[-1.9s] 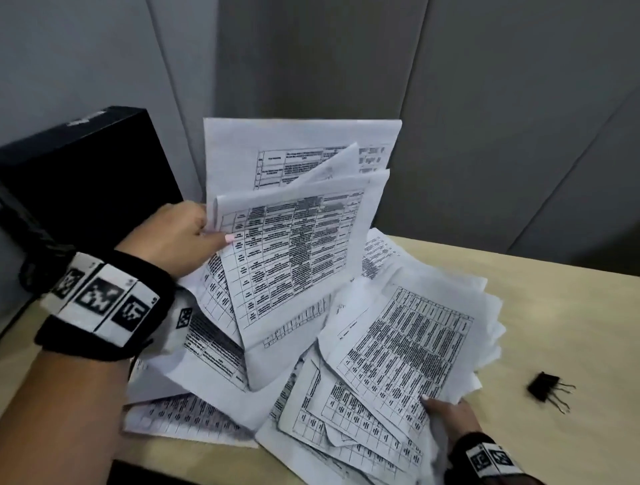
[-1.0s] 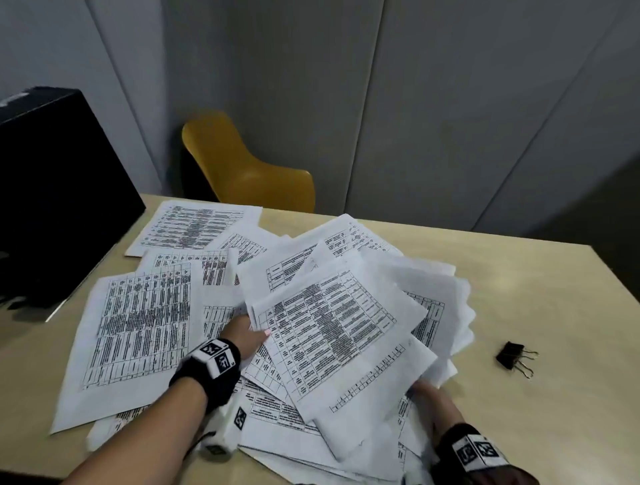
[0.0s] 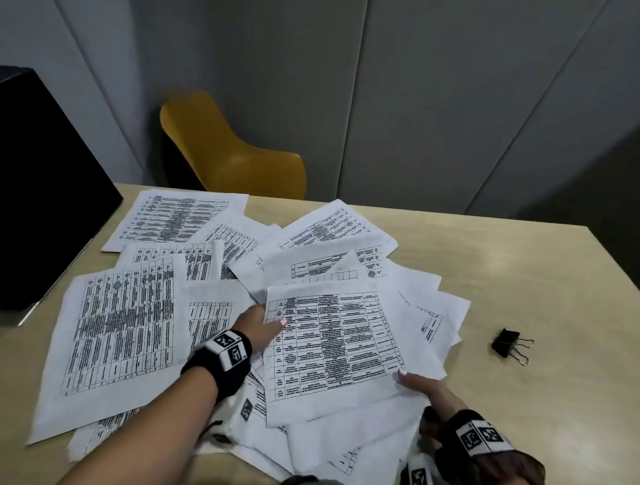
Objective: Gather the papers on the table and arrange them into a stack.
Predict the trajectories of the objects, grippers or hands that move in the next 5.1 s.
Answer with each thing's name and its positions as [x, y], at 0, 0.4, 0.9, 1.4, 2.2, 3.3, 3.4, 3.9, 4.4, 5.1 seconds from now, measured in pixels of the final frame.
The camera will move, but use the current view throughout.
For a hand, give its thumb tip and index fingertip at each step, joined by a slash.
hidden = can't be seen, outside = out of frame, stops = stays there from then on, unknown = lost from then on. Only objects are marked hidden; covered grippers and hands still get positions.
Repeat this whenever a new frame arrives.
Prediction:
stack of printed papers: [345, 340] [348, 344] [347, 345] [347, 345] [346, 347] [343, 346] [344, 346] [348, 342] [370, 349] [340, 353]
small sheaf of printed sheets: [115, 335] [115, 335] [119, 331] [183, 347] [209, 354] [211, 356] [211, 352] [175, 286] [289, 276] [308, 366]
left hand: [287, 318]/[277, 315] [289, 325]/[283, 305] [216, 345]/[187, 321] [195, 340]/[157, 317] [227, 368]/[181, 362] [189, 379]/[176, 374] [175, 371]/[169, 365] [129, 287]/[130, 267] [225, 266]/[222, 245] [249, 326]/[235, 318]
right hand: [392, 378]/[392, 376] [381, 383]/[386, 377] [390, 388]/[388, 396] [398, 385]/[399, 396] [391, 389]/[395, 390] [392, 387]/[393, 393] [390, 387]/[393, 396] [391, 387]/[395, 398] [389, 398]/[396, 402] [396, 393]/[399, 389]

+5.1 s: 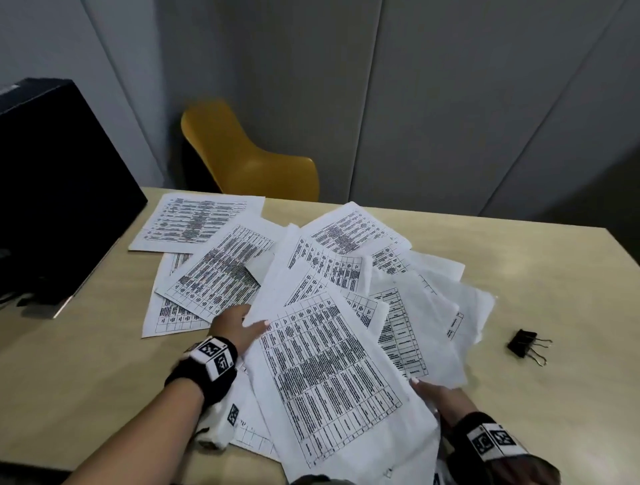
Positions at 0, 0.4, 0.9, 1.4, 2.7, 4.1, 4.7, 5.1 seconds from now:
stack of printed papers: [355, 350] [360, 352] [360, 350] [353, 353] [386, 330] [384, 332] [382, 333] [387, 332]
small sheaf of printed sheets: [325, 360] [335, 362] [342, 360] [341, 363] hidden hidden hidden hidden
printed table sheet: [197, 222] [197, 222] [197, 222] [197, 222] [197, 222] [260, 272] [278, 281] [274, 273]
left hand: [268, 322]/[254, 314] [257, 343]/[254, 321] [287, 343]/[264, 317] [287, 348]/[267, 312] [262, 320]/[264, 307] [231, 289]/[209, 275] [247, 315]/[228, 297] [228, 302]/[233, 296]
right hand: [411, 390]/[414, 386] [406, 381]/[414, 386] [405, 391]/[413, 411] [428, 351]/[413, 358] [423, 361]/[449, 379] [424, 364]/[425, 363] [425, 364]/[426, 362] [427, 367]/[431, 381]

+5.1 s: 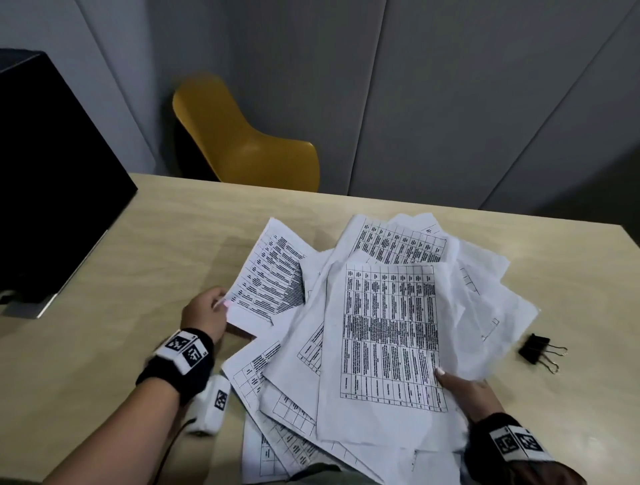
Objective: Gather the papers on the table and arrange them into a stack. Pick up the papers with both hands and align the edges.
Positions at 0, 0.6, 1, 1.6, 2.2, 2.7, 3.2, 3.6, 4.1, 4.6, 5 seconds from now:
stack of printed papers: [393, 335] [402, 332] [399, 342] [395, 347] [327, 342] [329, 338] [329, 341] [336, 306] [371, 219] [364, 240] [357, 234]
printed table sheet: [275, 278] [280, 291] [298, 299] hidden hidden hidden hidden hidden hidden hidden hidden
left hand: [224, 303]/[231, 296] [246, 293]/[214, 285] [296, 336]/[245, 299] [328, 346]/[311, 334] [271, 364]/[272, 354] [274, 367]/[266, 360] [284, 355]/[264, 350] [290, 336]/[279, 312] [300, 288]/[287, 262] [296, 290]/[278, 267] [284, 278]/[276, 265]
right hand: [435, 373]/[438, 386] [438, 367]/[443, 387] [444, 382]/[461, 399] [439, 389]/[443, 409] [436, 348]/[458, 347] [398, 365]/[407, 359] [407, 361]/[405, 346] [397, 351]/[407, 342] [462, 299]/[434, 260] [452, 320]/[443, 294] [423, 309]/[430, 285]

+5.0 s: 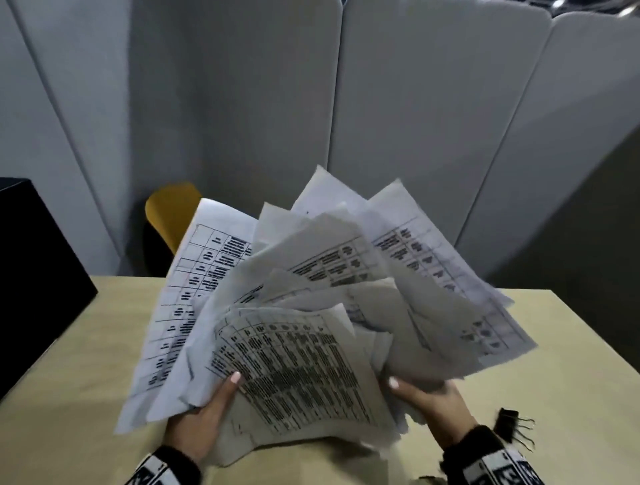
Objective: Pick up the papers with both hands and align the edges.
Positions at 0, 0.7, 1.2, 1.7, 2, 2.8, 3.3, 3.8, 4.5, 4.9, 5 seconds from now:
stack of printed papers: [315, 325] [312, 341] [331, 336] [301, 445] [289, 466] [284, 469] [280, 466] [277, 462] stops
left hand: [245, 378]/[239, 364] [267, 394]/[254, 373] [249, 379]/[234, 383] [239, 438]/[230, 436] [222, 462]/[199, 461] [242, 465]/[213, 467] [231, 481]/[215, 460] [241, 469]/[204, 480] [253, 470]/[225, 464] [228, 482]/outside [227, 484]/outside
right hand: [380, 397]/[389, 369] [397, 425]/[381, 370] [416, 415]/[411, 368] [377, 418]/[384, 397] [387, 461]/[397, 458] [372, 421]/[375, 398] [360, 394]/[351, 413] [366, 410]/[362, 397] [360, 437]/[352, 429] [361, 411]/[364, 397] [356, 411]/[366, 400]

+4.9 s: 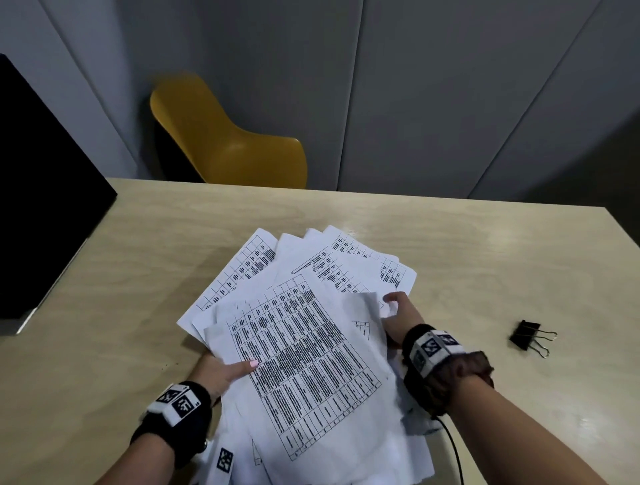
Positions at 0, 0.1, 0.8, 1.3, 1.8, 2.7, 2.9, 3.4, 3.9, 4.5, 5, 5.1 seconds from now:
stack of printed papers: [300, 350] [301, 349] [303, 353] [304, 355] [302, 355] [307, 353] [305, 344] [315, 342] [330, 351] [335, 344] [336, 351] [335, 352]
left hand: [257, 364]/[249, 371] [257, 365]/[240, 374] [262, 366]/[246, 352] [277, 361]/[259, 333] [271, 358]/[236, 325] [266, 356]/[244, 337] [256, 362]/[254, 351] [269, 355]/[263, 348] [223, 310]/[233, 313] [218, 286]/[235, 282] [253, 291]/[258, 279] [262, 288]/[268, 274]
right hand: [380, 315]/[384, 303] [376, 314]/[386, 305] [412, 308]/[403, 304] [412, 317]/[408, 315] [372, 299]/[376, 303] [389, 366]/[393, 366] [379, 343]/[406, 325] [399, 331]/[383, 317] [382, 359]/[398, 352] [398, 356]/[412, 359] [390, 350]/[417, 359] [388, 347]/[416, 359]

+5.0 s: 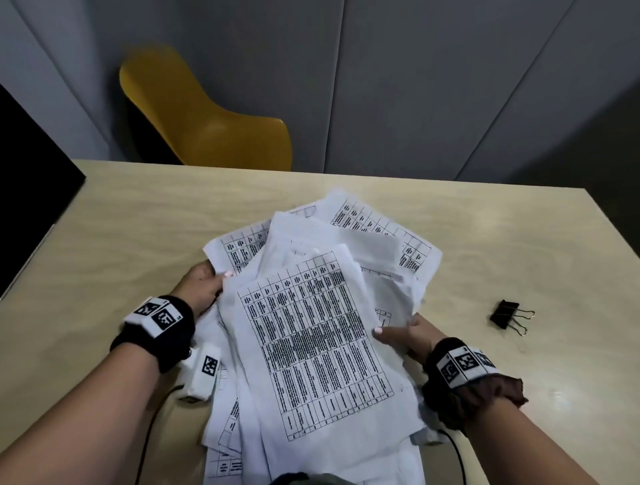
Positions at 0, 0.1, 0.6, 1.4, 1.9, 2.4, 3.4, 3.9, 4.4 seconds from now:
stack of printed papers: [318, 335] [317, 335] [322, 333] [297, 346] [302, 347] [304, 347] [300, 348] [299, 348] [305, 321]
left hand: [232, 277]/[238, 265] [241, 273]/[249, 258] [229, 310]/[222, 299] [232, 340]/[233, 322] [236, 347]/[237, 328] [237, 346]/[240, 326] [237, 344]/[238, 328] [243, 345]/[243, 326] [247, 344]/[241, 325]
right hand: [372, 333]/[399, 340] [371, 329]/[398, 340] [379, 335]/[383, 328] [385, 341]/[384, 343] [412, 299]/[410, 298] [413, 328]/[407, 314] [400, 360]/[395, 353] [389, 325]/[391, 329] [357, 354]/[360, 345]

